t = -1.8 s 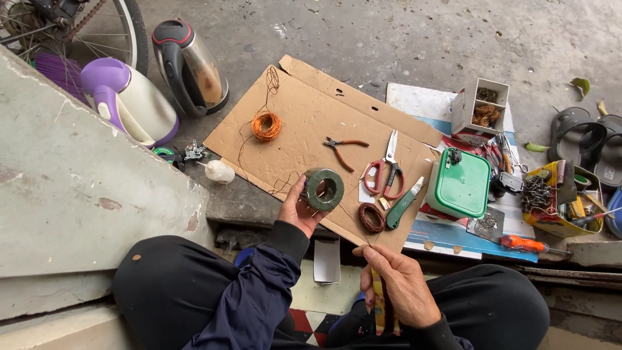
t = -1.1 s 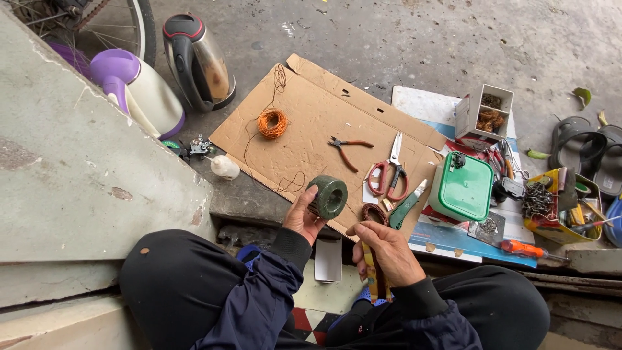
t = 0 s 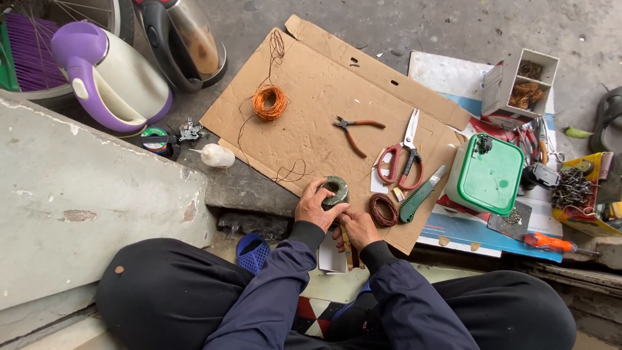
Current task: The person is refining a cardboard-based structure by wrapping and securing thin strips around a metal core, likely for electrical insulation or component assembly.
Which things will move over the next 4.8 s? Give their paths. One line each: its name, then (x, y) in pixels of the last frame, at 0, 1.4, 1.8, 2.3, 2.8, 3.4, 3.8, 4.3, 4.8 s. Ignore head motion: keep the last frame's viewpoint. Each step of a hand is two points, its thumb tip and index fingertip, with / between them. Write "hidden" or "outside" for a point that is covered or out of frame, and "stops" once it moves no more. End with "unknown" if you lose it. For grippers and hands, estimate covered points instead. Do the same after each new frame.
yellow winding shuttle with copper wire: (350, 248) (347, 255) (347, 254) (347, 253) (348, 254) (347, 250) (351, 250) (354, 244) (366, 224)
left hand: (348, 206)/(333, 198) (341, 189)/(337, 195) (343, 191)/(338, 198) (345, 193)/(341, 197) (339, 216)/(341, 198) (342, 209)/(341, 206) (341, 208)/(342, 204) (337, 216)/(337, 205) (340, 215)/(335, 210)
right hand: (340, 216)/(334, 219) (342, 225)/(335, 225) (341, 224)/(334, 226) (342, 224)/(335, 225) (339, 219)/(335, 222) (343, 228)/(340, 221) (346, 230)/(343, 226) (347, 236)/(354, 230) (363, 215)/(364, 224)

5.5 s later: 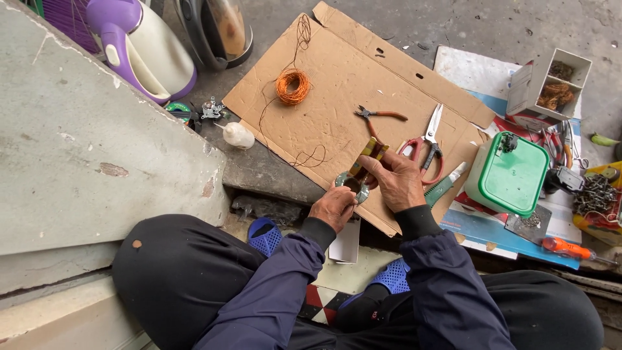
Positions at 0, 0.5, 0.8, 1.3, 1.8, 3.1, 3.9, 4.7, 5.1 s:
green ring-shaped metal core: (351, 188) (347, 187) (349, 184) (350, 183) (352, 188) (347, 171) stops
yellow winding shuttle with copper wire: (367, 162) (362, 185) (359, 194) (361, 193) (355, 195) (345, 160) (359, 191) (369, 175) (369, 175)
left hand: (353, 206)/(351, 204) (354, 202)/(352, 203) (356, 202)/(353, 202) (355, 202)/(351, 199) (358, 204)/(352, 205) (343, 162)/(335, 161) (338, 161)/(333, 161) stops
right hand: (360, 156)/(362, 161) (357, 171)/(363, 181) (356, 182)/(360, 189) (365, 171)/(363, 182) (376, 189)/(368, 198) (359, 175)/(359, 176) (370, 201)/(371, 202) (388, 202)/(392, 201) (343, 183)/(346, 177)

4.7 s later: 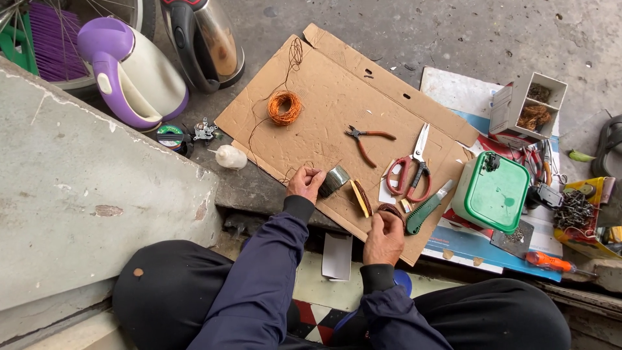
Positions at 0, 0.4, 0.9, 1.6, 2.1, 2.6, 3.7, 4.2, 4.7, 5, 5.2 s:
green ring-shaped metal core: (332, 181) (333, 182) (332, 184) (333, 183) (332, 181) (333, 184) (334, 183) (334, 182) (336, 179) (344, 178) (346, 179)
left hand: (325, 172)/(320, 173) (324, 172)/(320, 172) (321, 168)/(319, 170) (320, 167)/(325, 171) (321, 166)/(325, 169) (330, 170)/(329, 174) (332, 174)/(330, 170) (332, 174)/(329, 172) (323, 168)/(324, 173) (329, 163)/(332, 168) (329, 160)/(334, 167)
right hand: (376, 215)/(380, 215) (332, 197)/(335, 191) (337, 198)/(335, 200) (344, 195)/(338, 193) (341, 192)/(345, 185) (341, 194)/(335, 179) (340, 193)/(340, 179) (341, 192)/(335, 181) (344, 192)/(337, 177) (345, 195)/(341, 177) (345, 197)/(343, 177)

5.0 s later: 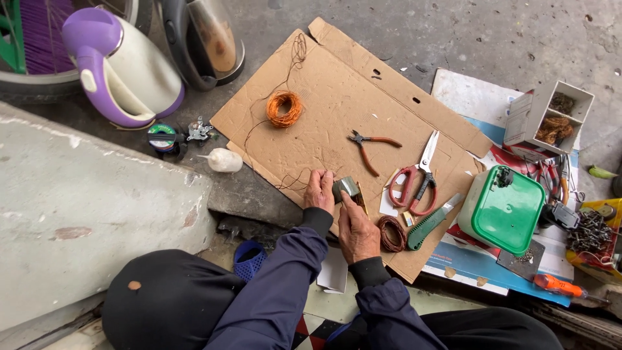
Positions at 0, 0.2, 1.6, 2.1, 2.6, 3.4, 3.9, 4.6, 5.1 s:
left hand: (328, 172)/(332, 176) (328, 169)/(334, 175) (330, 166)/(337, 176) (328, 165)/(338, 174) (327, 166)/(337, 174) (332, 167)/(340, 176) (342, 189)/(339, 183) (349, 190)/(342, 184) (347, 187)/(344, 185)
right hand: (343, 210)/(340, 191) (343, 213)/(342, 191) (350, 214)/(351, 204) (347, 213)/(348, 203) (348, 211)/(349, 201) (349, 213)/(348, 190) stops

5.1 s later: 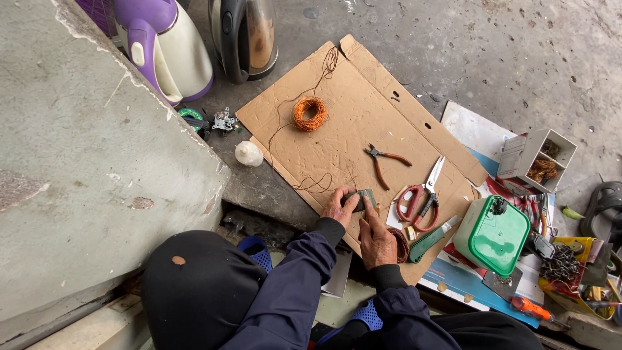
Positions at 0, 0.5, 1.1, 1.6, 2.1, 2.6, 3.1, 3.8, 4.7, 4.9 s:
left hand: (360, 195)/(354, 192) (359, 195)/(355, 193) (360, 195)/(355, 194) (361, 194)/(355, 194) (360, 194)/(355, 193) (360, 194)/(354, 193) (356, 182)/(351, 183) (357, 187)/(353, 192) (362, 188)/(356, 194) (361, 193)/(356, 196)
right hand: (360, 221)/(364, 198) (360, 222)/(365, 198) (360, 221)/(365, 198) (361, 221)/(365, 198) (361, 222)/(365, 198) (360, 221)/(366, 198) (360, 222)/(364, 199) (363, 222)/(375, 203) (367, 214)/(366, 212) (365, 216)/(366, 213)

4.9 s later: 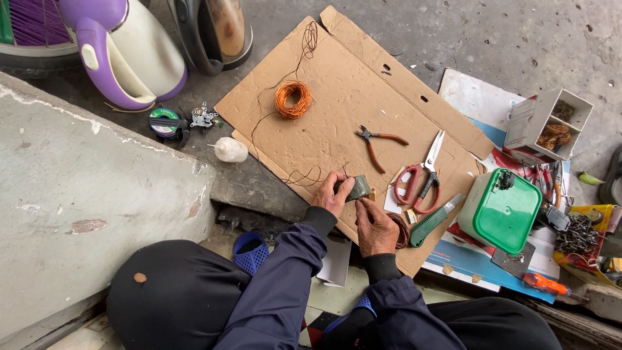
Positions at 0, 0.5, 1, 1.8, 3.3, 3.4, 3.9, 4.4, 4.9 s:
yellow winding shuttle with copper wire: (370, 197) (370, 197) (365, 206) (373, 210) stops
left hand: (354, 180)/(349, 182) (351, 179)/(349, 183) (353, 179)/(351, 184) (357, 177)/(354, 179) (350, 167)/(351, 171) (350, 168)/(351, 170) (351, 165)/(354, 169) (340, 165)/(342, 173) (360, 181)/(351, 185)
right hand: (358, 204)/(359, 201) (360, 205)/(361, 200) (357, 214)/(361, 202) (363, 225)/(358, 211) (361, 212)/(355, 206) (367, 203)/(360, 200) (367, 189)/(370, 204) (364, 183)/(370, 201) (362, 186)/(364, 204)

